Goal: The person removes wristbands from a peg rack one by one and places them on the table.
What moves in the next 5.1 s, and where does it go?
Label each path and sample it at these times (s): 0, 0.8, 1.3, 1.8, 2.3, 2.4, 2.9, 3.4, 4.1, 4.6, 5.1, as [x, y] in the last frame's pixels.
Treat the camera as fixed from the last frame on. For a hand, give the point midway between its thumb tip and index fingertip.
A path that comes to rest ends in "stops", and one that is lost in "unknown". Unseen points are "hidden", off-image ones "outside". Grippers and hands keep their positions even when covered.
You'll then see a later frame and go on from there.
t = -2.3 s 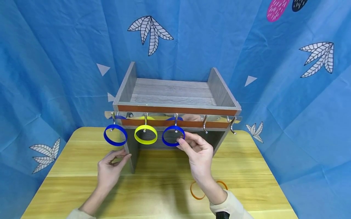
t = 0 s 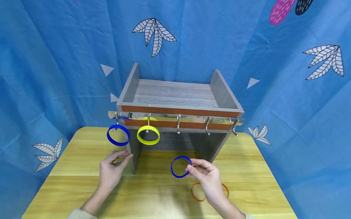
blue wristband: [182, 167] [180, 182] [177, 189] [177, 191] stops
right hand: [190, 164] [186, 177] [184, 183] [183, 185] [182, 185] [182, 184] [183, 186] [185, 187] [188, 186] [188, 177] [182, 164]

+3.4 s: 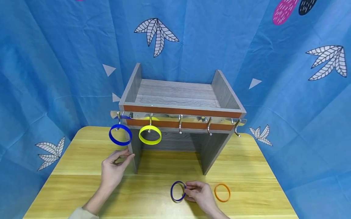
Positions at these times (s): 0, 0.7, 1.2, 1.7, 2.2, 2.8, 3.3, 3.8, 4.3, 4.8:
right hand: [186, 187] [190, 186] [189, 177] [183, 164] [176, 154] [168, 143] [164, 139] [161, 137] stops

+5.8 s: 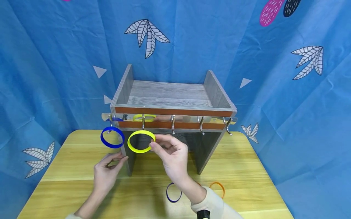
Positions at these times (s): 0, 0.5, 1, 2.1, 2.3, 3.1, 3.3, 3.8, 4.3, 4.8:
yellow wristband: [141, 141] [142, 144] [146, 153] [154, 175] [154, 177] [155, 182] [156, 183] [154, 188] [152, 191] [152, 193]
right hand: [154, 141] [156, 143] [159, 149] [165, 169] [164, 172] [164, 177] [164, 178] [161, 181] [159, 184] [158, 186]

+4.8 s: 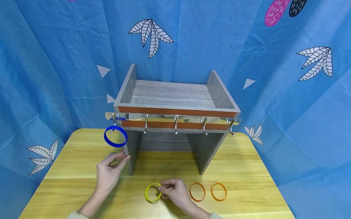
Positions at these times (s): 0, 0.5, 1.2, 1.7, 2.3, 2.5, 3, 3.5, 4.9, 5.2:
left hand: [130, 155] [130, 155] [130, 155] [130, 155] [130, 155] [130, 155] [130, 155] [130, 155] [115, 153] [106, 145]
right hand: [160, 185] [161, 185] [167, 182] [180, 176] [201, 170] [208, 167] [220, 159] [220, 151] [217, 148] [217, 148]

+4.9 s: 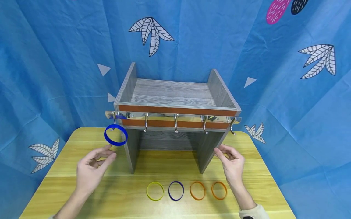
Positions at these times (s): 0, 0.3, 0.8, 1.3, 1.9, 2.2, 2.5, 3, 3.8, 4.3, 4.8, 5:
blue wristband: [116, 135] [116, 135] [116, 135] [116, 135] [115, 136] [115, 136] [114, 136] [114, 136] [111, 142] [114, 145] [122, 155] [125, 162]
left hand: [115, 152] [106, 144] [103, 134] [110, 132] [110, 135] [109, 134] [107, 133] [107, 131] [104, 140] [106, 140] [116, 151] [120, 158]

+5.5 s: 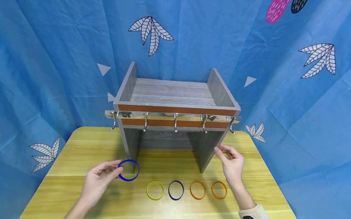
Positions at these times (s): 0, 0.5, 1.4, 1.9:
blue wristband: [128, 170] [134, 179] [134, 190] [135, 191]
left hand: [124, 165] [131, 174] [133, 182] [134, 184]

